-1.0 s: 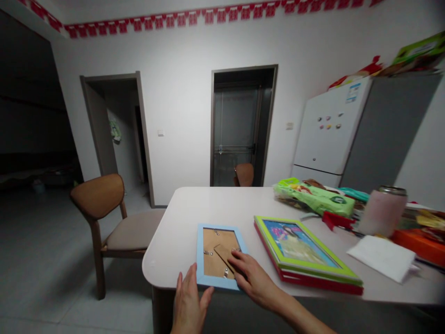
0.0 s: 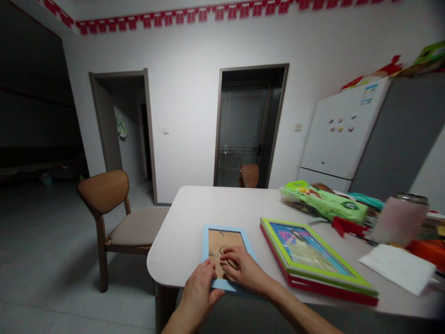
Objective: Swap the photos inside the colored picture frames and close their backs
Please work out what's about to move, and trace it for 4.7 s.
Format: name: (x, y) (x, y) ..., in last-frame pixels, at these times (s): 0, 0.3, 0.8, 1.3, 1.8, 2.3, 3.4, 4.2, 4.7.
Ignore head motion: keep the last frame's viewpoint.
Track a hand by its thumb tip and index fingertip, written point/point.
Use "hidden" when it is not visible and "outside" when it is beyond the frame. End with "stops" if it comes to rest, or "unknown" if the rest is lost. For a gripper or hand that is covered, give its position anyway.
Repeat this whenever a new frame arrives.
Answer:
light blue picture frame: (228, 258) (228, 257) (225, 258) (227, 260) (227, 256) (238, 259) (238, 249) (233, 258) (231, 254)
brown backing board with stand: (227, 254) (228, 254) (220, 253) (223, 257) (226, 253) (217, 244) (179, 255) stops
pink couple photo with cream back: hidden hidden hidden hidden hidden (237, 234) (231, 243) (200, 248) (200, 249)
left hand: (217, 292)/(218, 269) (217, 291)/(218, 266) (219, 292)/(218, 271) (218, 291)/(219, 272) (219, 291)/(220, 270) (204, 251)/(204, 240) (244, 272)/(237, 244) (184, 261)/(183, 255) (197, 269)/(195, 252)
right hand: (224, 266)/(219, 262) (212, 250)/(210, 252) (222, 236)/(221, 234) (247, 251)/(239, 249) (239, 268)/(235, 256) (231, 252)/(226, 242) (249, 245)/(252, 228) (254, 259)/(250, 248) (218, 250)/(217, 239)

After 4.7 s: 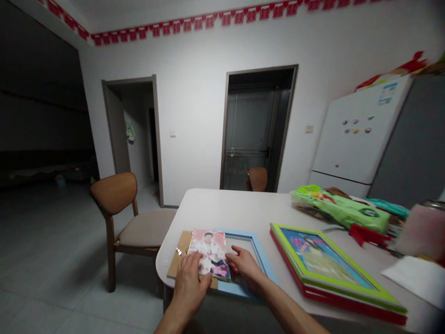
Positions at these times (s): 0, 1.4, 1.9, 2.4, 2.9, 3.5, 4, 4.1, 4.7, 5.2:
brown backing board with stand: (184, 258) (184, 258) (184, 258) (194, 254) (230, 255) (244, 258) stops
pink couple photo with cream back: (209, 253) (241, 257) (241, 258) (243, 260) (243, 260) hidden hidden hidden hidden hidden
left hand: (207, 274)/(205, 256) (232, 286)/(236, 273) (238, 290)/(238, 282) (178, 291)/(180, 260) (227, 285)/(223, 259) (233, 277)/(236, 281) (240, 295)/(234, 277) (240, 295)/(234, 277) (238, 295)/(234, 275) (237, 300)/(234, 276)
right hand: (228, 255)/(227, 244) (255, 249)/(251, 247) (250, 259)/(250, 256) (199, 276)/(200, 262) (250, 273)/(239, 259) (254, 277)/(246, 265) (253, 255)/(251, 258) (253, 255)/(252, 261) (244, 290)/(234, 284) (229, 263)/(221, 260)

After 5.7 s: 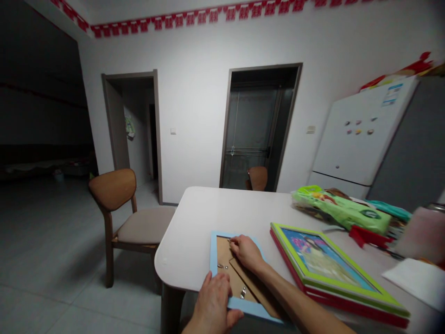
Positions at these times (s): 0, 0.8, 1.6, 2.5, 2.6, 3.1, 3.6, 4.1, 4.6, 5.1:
light blue picture frame: (242, 272) (279, 258) (406, 252) (332, 232) (305, 220) (274, 219) (274, 219) (274, 219) (245, 217) (301, 270)
brown backing board with stand: (240, 271) (244, 253) hidden hidden hidden hidden hidden hidden hidden (297, 268)
pink couple photo with cream back: hidden hidden (365, 244) (308, 226) (289, 216) (268, 216) (268, 216) (252, 216) (243, 216) hidden
lime green picture frame: (325, 262) (325, 262) (325, 262) (277, 244) (264, 235) (245, 217) stops
red picture frame: (337, 303) (337, 303) (337, 303) (277, 251) (266, 242) (258, 239) stops
left hand: (239, 318)/(233, 281) (238, 290)/(240, 267) (320, 259)/(308, 253) (248, 238)/(248, 232) (238, 232)/(238, 226) (226, 222)/(218, 210) (279, 208)/(252, 178) (228, 184)/(246, 211) (234, 229)/(240, 240) (301, 325)/(298, 283)
right hand: (229, 243)/(228, 245) (268, 247)/(263, 242) (357, 252)/(346, 238) (281, 235)/(276, 233) (268, 227)/(265, 226) (269, 217)/(272, 208) (272, 208)/(273, 178) (266, 186)/(260, 215) (247, 239)/(241, 230) (318, 255)/(295, 241)

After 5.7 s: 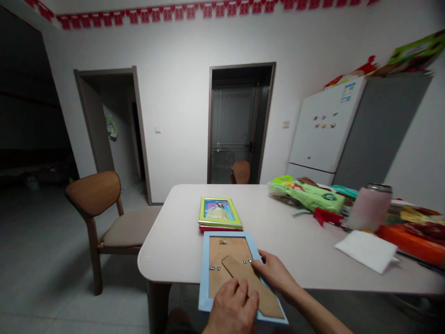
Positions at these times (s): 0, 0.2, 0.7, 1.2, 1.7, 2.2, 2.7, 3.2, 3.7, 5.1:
light blue picture frame: (235, 273) (232, 264) (230, 260) (228, 259) (228, 261) (227, 260) (234, 268) (232, 261) (234, 259) (231, 268)
brown backing board with stand: (234, 270) (231, 263) (230, 259) (226, 258) (227, 259) (225, 258) (201, 247) (179, 258) (173, 259) (173, 259)
pink couple photo with cream back: hidden hidden hidden hidden hidden hidden hidden (231, 259) (227, 246) (200, 240)
left hand: (256, 312)/(257, 292) (253, 305)/(257, 284) (212, 272)/(205, 250) (211, 273)/(206, 251) (210, 273)/(204, 250) (212, 271)/(205, 251) (189, 245)/(190, 245) (165, 253)/(164, 246) (241, 274)/(242, 246) (197, 262)/(202, 244)
right hand: (253, 260)/(246, 255) (251, 257)/(247, 253) (244, 247)/(241, 245) (213, 256)/(213, 255) (223, 261)/(217, 257) (236, 268)/(230, 252) (219, 248)/(214, 236) (252, 254)/(252, 241) (243, 243)/(248, 226) (214, 239)/(216, 225)

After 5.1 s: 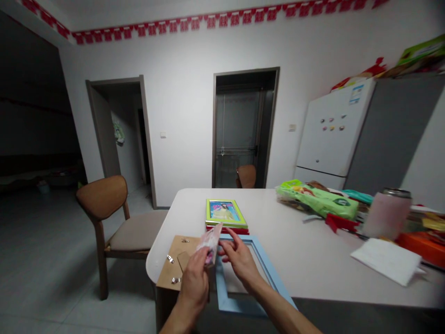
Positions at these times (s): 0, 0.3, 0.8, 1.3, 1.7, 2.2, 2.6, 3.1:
brown backing board with stand: (181, 263) (181, 263) (181, 263) (181, 263) (188, 263) (217, 263) (241, 264) (241, 265)
pink couple photo with cream back: (209, 245) (224, 251) (246, 266) (242, 266) (242, 260) (242, 260) hidden hidden
left hand: (206, 267)/(211, 249) (214, 252)/(214, 243) (238, 303)/(230, 271) (242, 309)/(235, 280) (175, 295)/(176, 265) (218, 297)/(212, 263) (245, 296)/(240, 277) (248, 318)/(238, 283)
right hand: (224, 244)/(225, 229) (242, 247)/(244, 235) (259, 252)/(252, 242) (253, 257)/(247, 245) (200, 280)/(200, 264) (242, 288)/(228, 259) (267, 292)/(253, 271) (255, 260)/(249, 256)

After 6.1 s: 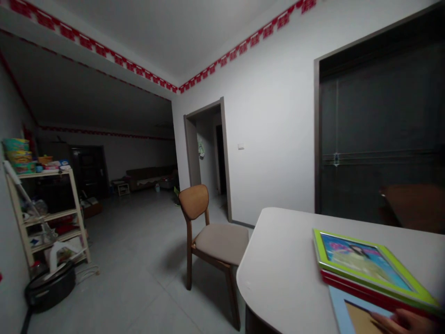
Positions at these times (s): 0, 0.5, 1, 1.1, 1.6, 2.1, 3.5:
lime green picture frame: (369, 263) (369, 263) (369, 263) (369, 263) (369, 263) (370, 271) outside

